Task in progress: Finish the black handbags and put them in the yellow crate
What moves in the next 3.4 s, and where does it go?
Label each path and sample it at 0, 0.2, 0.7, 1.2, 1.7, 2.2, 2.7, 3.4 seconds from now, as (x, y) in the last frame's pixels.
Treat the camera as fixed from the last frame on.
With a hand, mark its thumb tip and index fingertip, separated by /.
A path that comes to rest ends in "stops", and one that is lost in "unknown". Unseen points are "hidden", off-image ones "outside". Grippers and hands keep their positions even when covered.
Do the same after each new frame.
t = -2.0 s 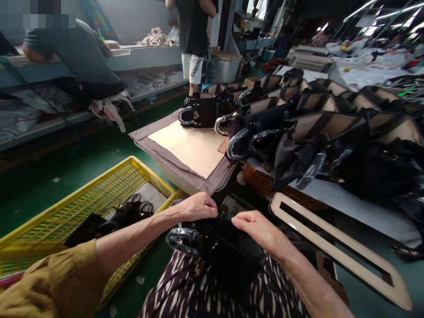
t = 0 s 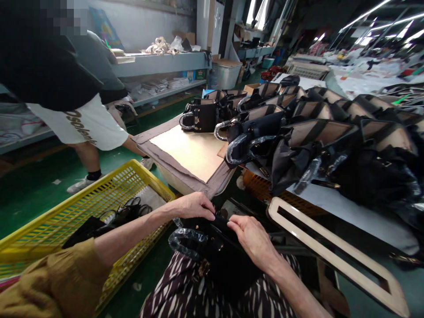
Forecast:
black handbag with plastic-wrapped handles: (225, 256) (226, 256) (225, 257) (223, 255) (220, 257) (226, 257) (221, 254) (209, 253)
left hand: (212, 218)/(213, 221) (212, 217)/(210, 223) (212, 220)/(212, 225) (198, 221)/(207, 215) (206, 219)/(207, 223) (203, 219)/(202, 224) (214, 227)/(209, 228) (214, 222)/(200, 228)
right hand: (231, 222)/(234, 236) (231, 222)/(234, 236) (218, 221)/(221, 234) (218, 218)/(222, 233) (208, 219)/(209, 229) (242, 229)/(246, 243) (234, 223)/(237, 238) (240, 221)/(241, 235)

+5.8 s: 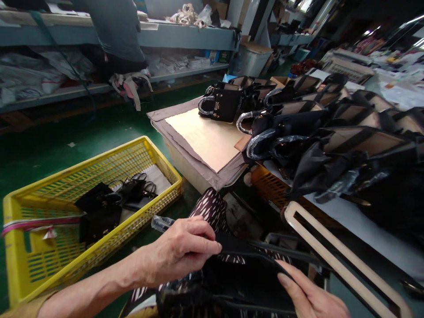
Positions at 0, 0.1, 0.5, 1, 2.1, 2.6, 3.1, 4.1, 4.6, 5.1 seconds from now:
black handbag with plastic-wrapped handles: (232, 283) (235, 282) (237, 280) (239, 280) (233, 263) (225, 253) (227, 252) (225, 245) stops
left hand: (211, 249)/(222, 260) (211, 257)/(227, 265) (218, 271)/(236, 276) (218, 261)/(229, 269) (232, 229)/(220, 234) unknown

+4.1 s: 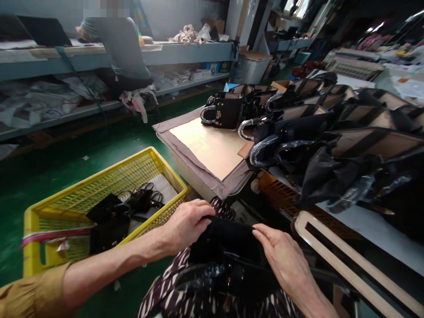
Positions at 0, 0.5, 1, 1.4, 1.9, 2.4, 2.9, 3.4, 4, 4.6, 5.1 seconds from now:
left hand: (208, 219)/(216, 221) (210, 224)/(215, 223) (213, 218)/(216, 222) (210, 215)/(212, 223) (211, 222)/(220, 224) (211, 228)/(224, 231) (219, 219)/(223, 224) (222, 219)/(229, 225) (226, 228)/(229, 231) (229, 230)/(229, 234) (230, 238)/(229, 240)

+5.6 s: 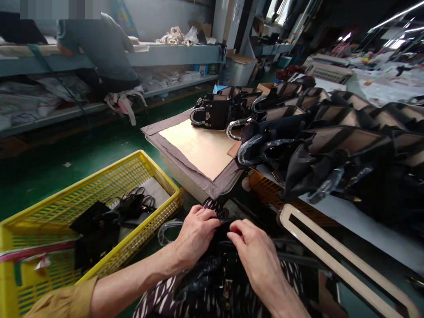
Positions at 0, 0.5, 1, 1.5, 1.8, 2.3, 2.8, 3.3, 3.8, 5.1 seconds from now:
black handbag with plastic-wrapped handles: (220, 261) (229, 276) (231, 283) (232, 281) (231, 258) (231, 261) (230, 260) (229, 259) (231, 255) (228, 255)
left hand: (215, 228)/(221, 231) (222, 243)/(225, 252) (220, 255)/(228, 257) (223, 242)/(225, 250) (222, 232)/(221, 239) (220, 229)/(218, 238) (218, 225)/(216, 231) (217, 224)/(216, 228) (218, 223)/(216, 227) (213, 227)/(215, 217)
right hand: (234, 232)/(230, 234) (232, 239)/(234, 251) (235, 250)/(237, 256) (235, 255)/(233, 261) (262, 241)/(257, 236) (247, 227)/(242, 231) (246, 225)/(242, 230) (244, 226)/(239, 226) (235, 222)/(230, 223) (231, 222)/(228, 227)

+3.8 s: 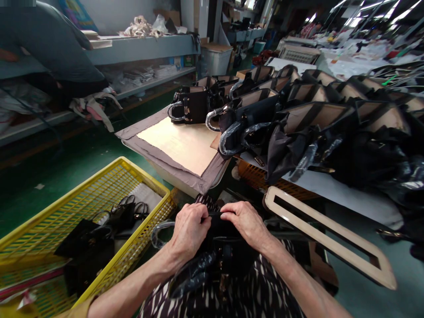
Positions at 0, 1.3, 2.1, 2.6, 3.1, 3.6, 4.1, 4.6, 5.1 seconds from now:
black handbag with plastic-wrapped handles: (222, 249) (218, 250) (218, 252) (218, 253) (218, 256) (220, 256) (218, 254) (215, 252) (210, 246)
left hand: (206, 219)/(204, 224) (200, 225)/(202, 214) (204, 219)/(203, 220) (203, 222)/(202, 224) (202, 225)/(202, 226) (211, 226)/(201, 233) (207, 225)/(200, 230) (218, 222)/(206, 226) (213, 217)/(202, 224)
right hand: (223, 215)/(218, 216) (218, 216)/(216, 221) (215, 217)/(216, 225) (211, 217)/(219, 228) (213, 220)/(223, 232) (219, 221)/(224, 232) (229, 221)/(229, 230) (226, 211)/(221, 215) (232, 209)/(227, 212)

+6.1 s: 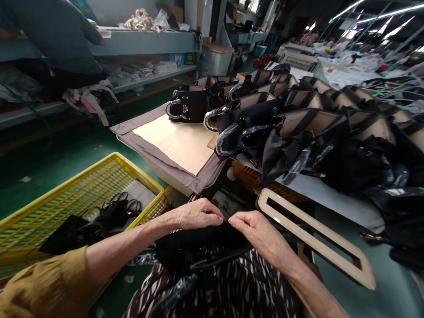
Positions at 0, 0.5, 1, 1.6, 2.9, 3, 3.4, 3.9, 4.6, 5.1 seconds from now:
black handbag with plastic-wrapped handles: (204, 253) (203, 249) (202, 259) (204, 261) (195, 259) (195, 259) (196, 260) (195, 260) (199, 263) (200, 262)
left hand: (220, 221)/(223, 228) (212, 217)/(221, 218) (198, 216)/(209, 220) (187, 220)/(199, 216) (190, 217)/(201, 213) (190, 216)/(201, 213) (190, 214)/(199, 213) (195, 204)/(185, 210) (200, 203)/(189, 210) (198, 202)/(190, 210)
right hand: (231, 218)/(235, 237) (228, 218)/(236, 203) (228, 228)/(222, 212) (230, 222)/(217, 221) (202, 205)/(200, 210) (202, 205)/(200, 210) (204, 208)/(201, 216) (202, 206)/(200, 213) (206, 209)/(204, 216) (204, 209)/(199, 209)

